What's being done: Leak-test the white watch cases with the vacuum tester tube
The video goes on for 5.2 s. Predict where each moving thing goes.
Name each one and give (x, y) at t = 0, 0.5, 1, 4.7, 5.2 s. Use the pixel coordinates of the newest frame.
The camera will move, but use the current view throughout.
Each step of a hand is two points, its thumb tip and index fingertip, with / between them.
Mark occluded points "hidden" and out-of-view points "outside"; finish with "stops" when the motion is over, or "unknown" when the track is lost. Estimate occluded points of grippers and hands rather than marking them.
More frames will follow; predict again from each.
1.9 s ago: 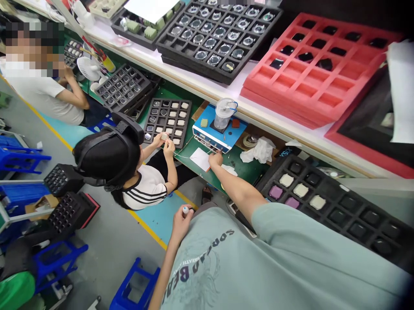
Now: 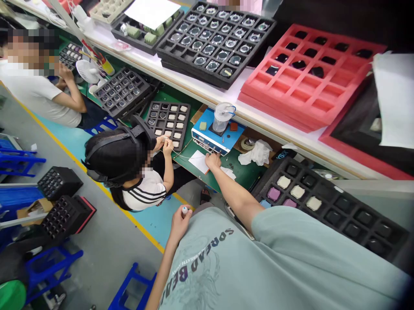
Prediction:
small white bottle with blue tip: (184, 210) (186, 209) (187, 209) (182, 227) (181, 227)
left hand: (191, 210)/(190, 209) (193, 210)/(192, 208) (193, 209)/(192, 207) (186, 232)/(187, 227) (186, 232)/(186, 228)
right hand: (208, 153)/(211, 157) (210, 153)/(212, 156) (211, 157)/(213, 153) (216, 168)/(220, 165) unknown

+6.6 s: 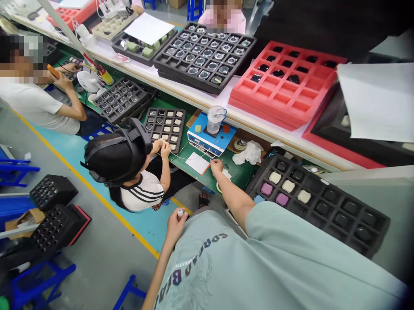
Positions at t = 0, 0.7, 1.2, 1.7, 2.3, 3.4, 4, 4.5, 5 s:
small white bottle with blue tip: (180, 213) (182, 209) (183, 209) (183, 210) (181, 215) (187, 214) (167, 261) (180, 293) outside
thin clear tube: hidden hidden hidden hidden hidden (199, 200) (171, 242) (179, 253) outside
left hand: (187, 213)/(185, 211) (189, 209)/(187, 208) (190, 210)/(188, 209) (190, 211)/(188, 209) (189, 214)/(187, 213) (194, 219)/(191, 221) (175, 257)/(176, 252) (187, 279)/(184, 270) outside
right hand: (212, 158)/(212, 160) (212, 156)/(212, 158) (223, 160)/(223, 162) (217, 156)/(214, 159) (213, 154)/(210, 156) (206, 189)/(208, 191) (175, 247)/(174, 243) (188, 285)/(186, 270) outside

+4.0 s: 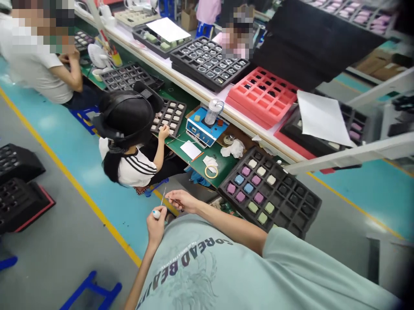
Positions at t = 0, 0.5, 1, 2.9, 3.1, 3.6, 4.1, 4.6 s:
small white bottle with blue tip: (157, 214) (168, 237) (158, 292) hidden hidden hidden hidden hidden
thin clear tube: (164, 195) (171, 204) (153, 271) hidden hidden hidden hidden hidden
left hand: (166, 208)/(165, 210) (176, 223)/(171, 224) (159, 277)/(163, 275) unknown
right hand: (168, 198)/(166, 198) (179, 222)/(176, 217) (159, 275)/(163, 266) unknown

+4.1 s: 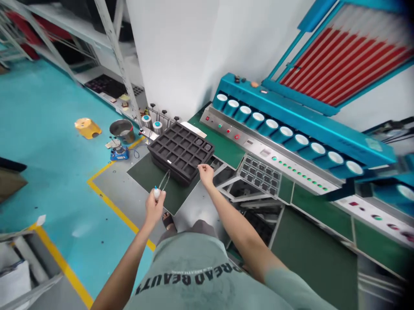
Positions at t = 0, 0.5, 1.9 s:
small white bottle with blue tip: (157, 193) (174, 165) hidden
thin clear tube: (165, 179) (152, 158) (177, 137)
left hand: (164, 193)/(161, 199) (173, 166)/(174, 162) (169, 145)/(173, 139)
right hand: (199, 166)/(198, 168) (180, 167)/(181, 163) (198, 159)/(201, 160)

